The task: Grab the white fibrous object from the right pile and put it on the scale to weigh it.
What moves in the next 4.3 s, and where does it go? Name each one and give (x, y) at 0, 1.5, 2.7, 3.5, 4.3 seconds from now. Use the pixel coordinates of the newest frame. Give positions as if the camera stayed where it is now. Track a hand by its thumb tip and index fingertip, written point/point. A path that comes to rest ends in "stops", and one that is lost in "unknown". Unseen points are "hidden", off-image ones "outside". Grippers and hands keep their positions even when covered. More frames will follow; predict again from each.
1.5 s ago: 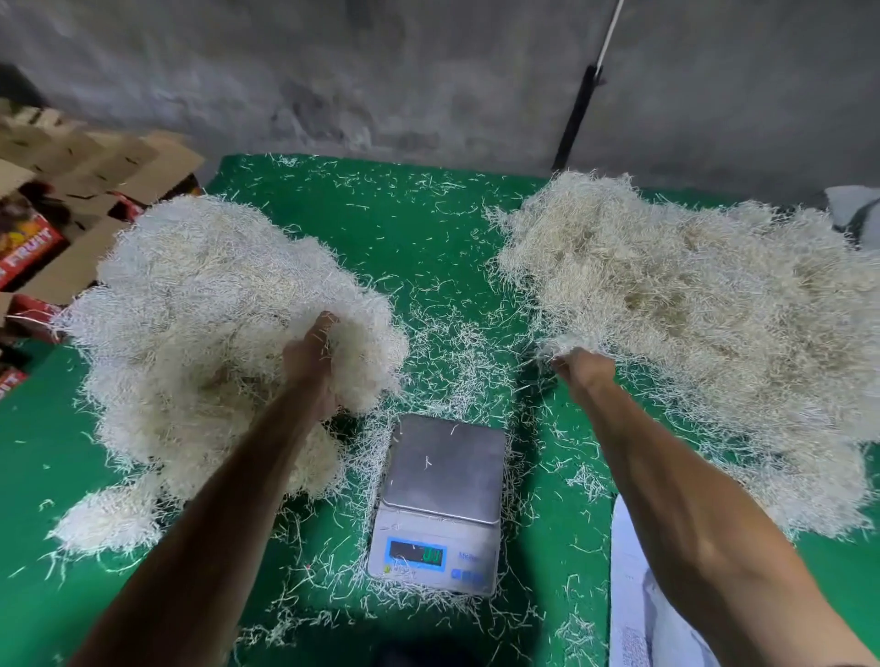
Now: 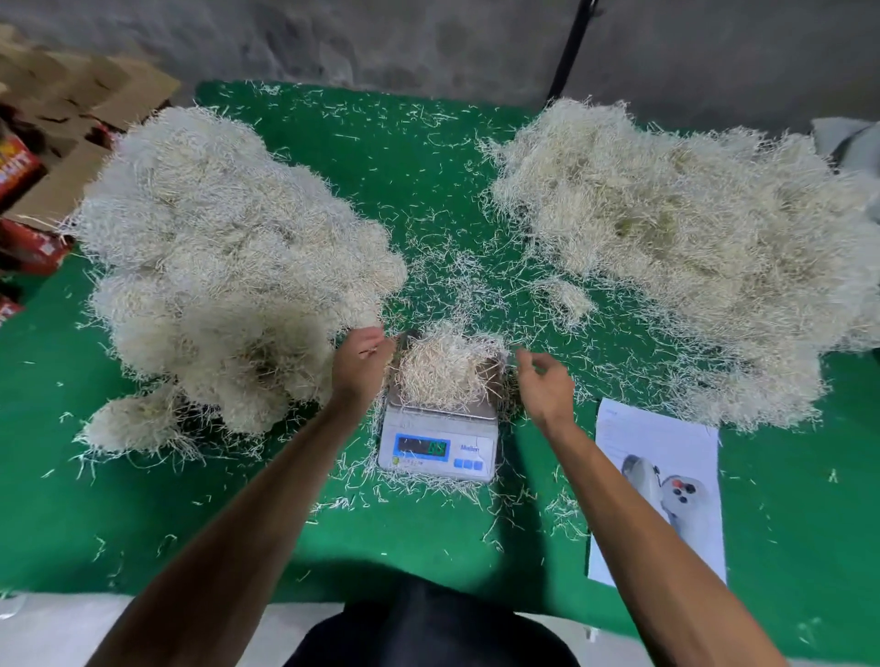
white fibrous bundle: (443, 367) (431, 322) (430, 324) (432, 316) (450, 351)
left hand: (394, 342)/(382, 334) (416, 298)/(416, 307) (430, 289)/(446, 310) (424, 289)/(412, 314) (468, 345)/(444, 304)
right hand: (521, 349)/(523, 355) (429, 297)/(434, 300) (449, 293)/(459, 319) (520, 258)/(516, 270) (530, 314)/(530, 312)

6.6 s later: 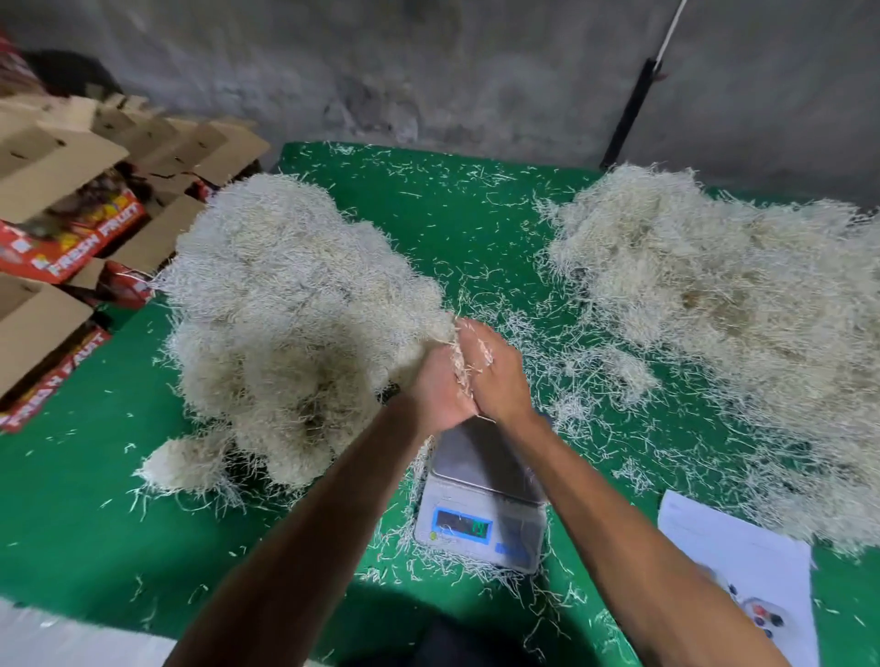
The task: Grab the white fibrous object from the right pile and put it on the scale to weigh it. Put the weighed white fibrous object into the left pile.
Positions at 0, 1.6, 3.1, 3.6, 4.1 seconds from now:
white fibrous bundle: (461, 360) hidden (576, 325) (579, 326) (562, 341)
left hand: (476, 362)/(483, 359) (506, 329)/(492, 306) (577, 295)/(567, 311) (584, 292)/(580, 304) (578, 317)/(555, 326)
right hand: (468, 330)/(459, 322) (521, 321)/(519, 310) (620, 268)/(613, 279) (633, 264)/(630, 291) (598, 269)/(582, 289)

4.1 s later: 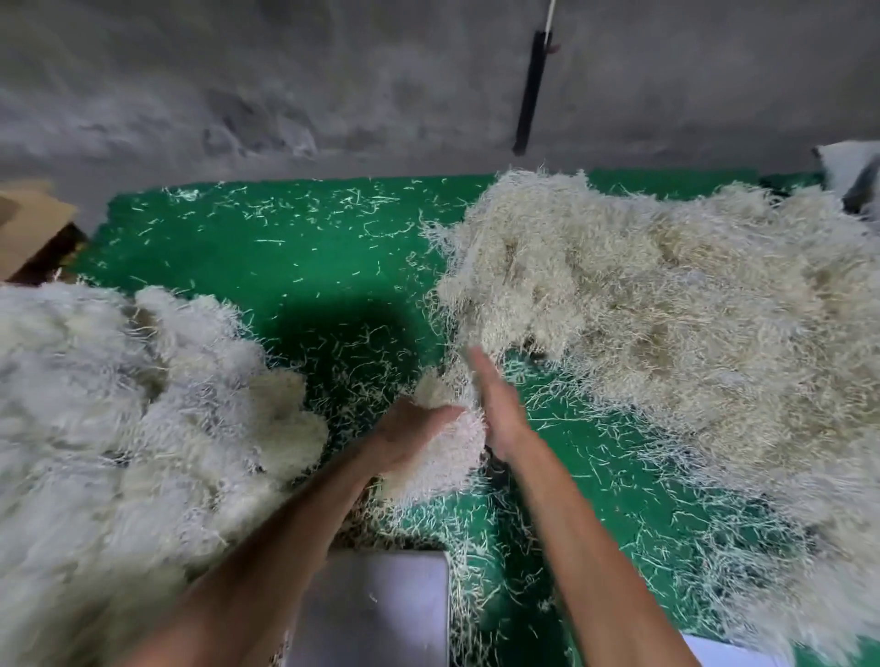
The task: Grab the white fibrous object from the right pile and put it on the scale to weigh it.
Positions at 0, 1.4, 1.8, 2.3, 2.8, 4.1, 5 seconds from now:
white fibrous bundle: (443, 451) (345, 489) (334, 600) outside outside (332, 629) (357, 634)
left hand: (460, 410)/(431, 430) (249, 442)/(312, 415) (307, 565)/(308, 551) outside outside outside/(283, 618) outside/(335, 588)
right hand: (469, 347)/(466, 360) (373, 513)/(341, 534) (347, 588)/(363, 550) outside/(369, 623) outside/(476, 663) (388, 571)/(391, 557) (509, 528)/(529, 523)

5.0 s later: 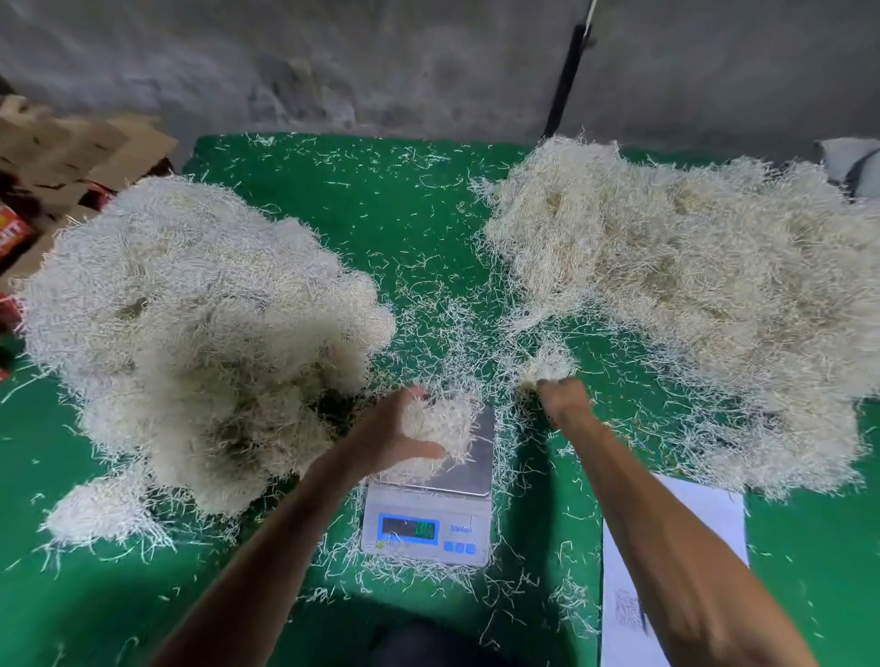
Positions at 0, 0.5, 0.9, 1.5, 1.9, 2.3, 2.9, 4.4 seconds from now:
small white fibrous tuft: (547, 366) (543, 366) (504, 342) (413, 351) (398, 332) (384, 287) (373, 302) (388, 333)
left hand: (441, 458)/(422, 398) (423, 388)/(416, 375) (422, 384)/(413, 356) (409, 363)/(368, 341) (388, 337)/(356, 320) (380, 289)/(336, 271) (385, 296)/(332, 279) (398, 324)/(351, 312)
right hand: (542, 385)/(555, 390) (515, 391)/(529, 369) (509, 361)/(513, 342) (423, 360)/(419, 368) (412, 339)/(401, 324) (413, 280)/(412, 294) (490, 311)/(485, 314) (424, 347)/(422, 326)

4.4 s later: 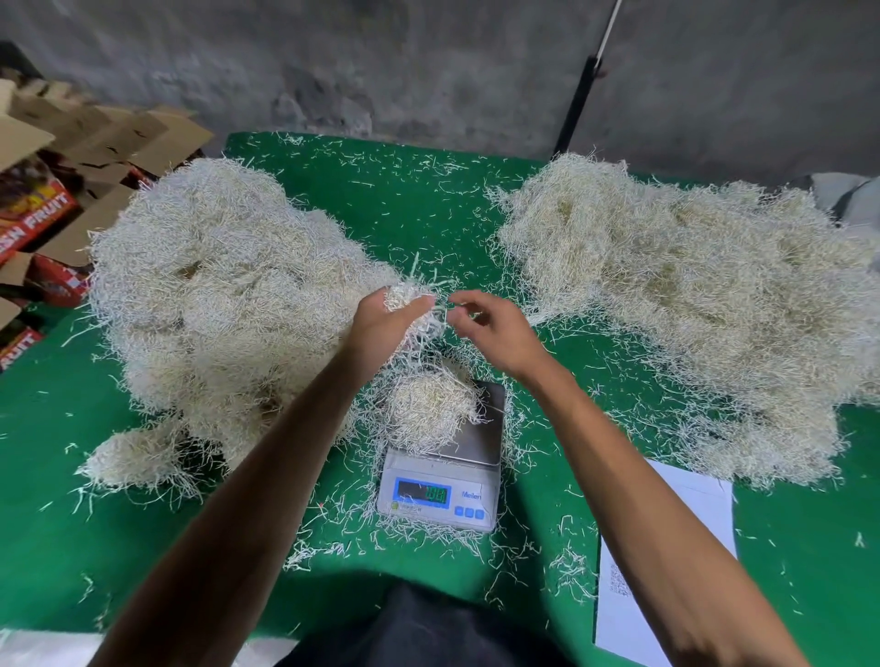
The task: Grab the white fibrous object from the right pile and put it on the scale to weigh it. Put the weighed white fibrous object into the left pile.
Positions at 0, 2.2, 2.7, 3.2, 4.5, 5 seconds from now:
white fibrous bundle: (429, 407) (376, 298) (357, 270) (268, 228) hidden hidden
small white fibrous tuft: (413, 314) (564, 341) (564, 341) (564, 341) (564, 341) hidden
right hand: (454, 317)/(452, 300) (393, 313)/(381, 286) (333, 252)/(332, 232) (252, 195)/(273, 230) (507, 268)/(523, 259) (546, 279)/(541, 297)

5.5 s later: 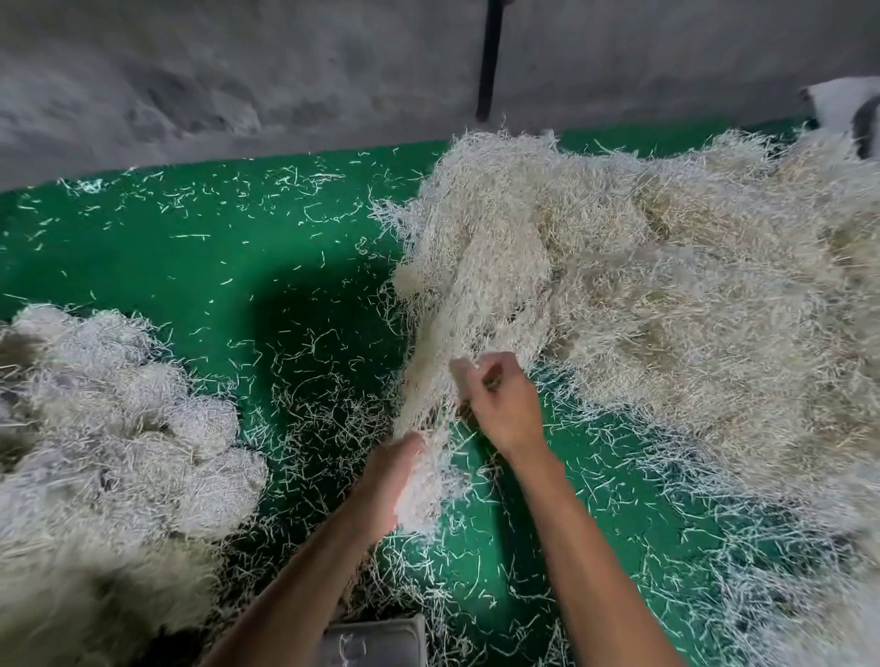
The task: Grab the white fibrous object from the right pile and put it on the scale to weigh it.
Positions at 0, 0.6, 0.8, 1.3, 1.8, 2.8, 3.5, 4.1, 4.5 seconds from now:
white fibrous bundle: (424, 468) (389, 481) (372, 500) (318, 503) (231, 446) outside outside outside outside
left hand: (423, 442)/(420, 462) (398, 467)/(390, 472) (387, 499)/(370, 506) (313, 472)/(304, 505) (192, 408)/(240, 419) outside outside outside outside
right hand: (462, 354)/(476, 366) (416, 372)/(430, 395) (443, 364)/(433, 374) (454, 333)/(455, 347) (428, 414)/(466, 387) outside/(289, 638) outside outside outside

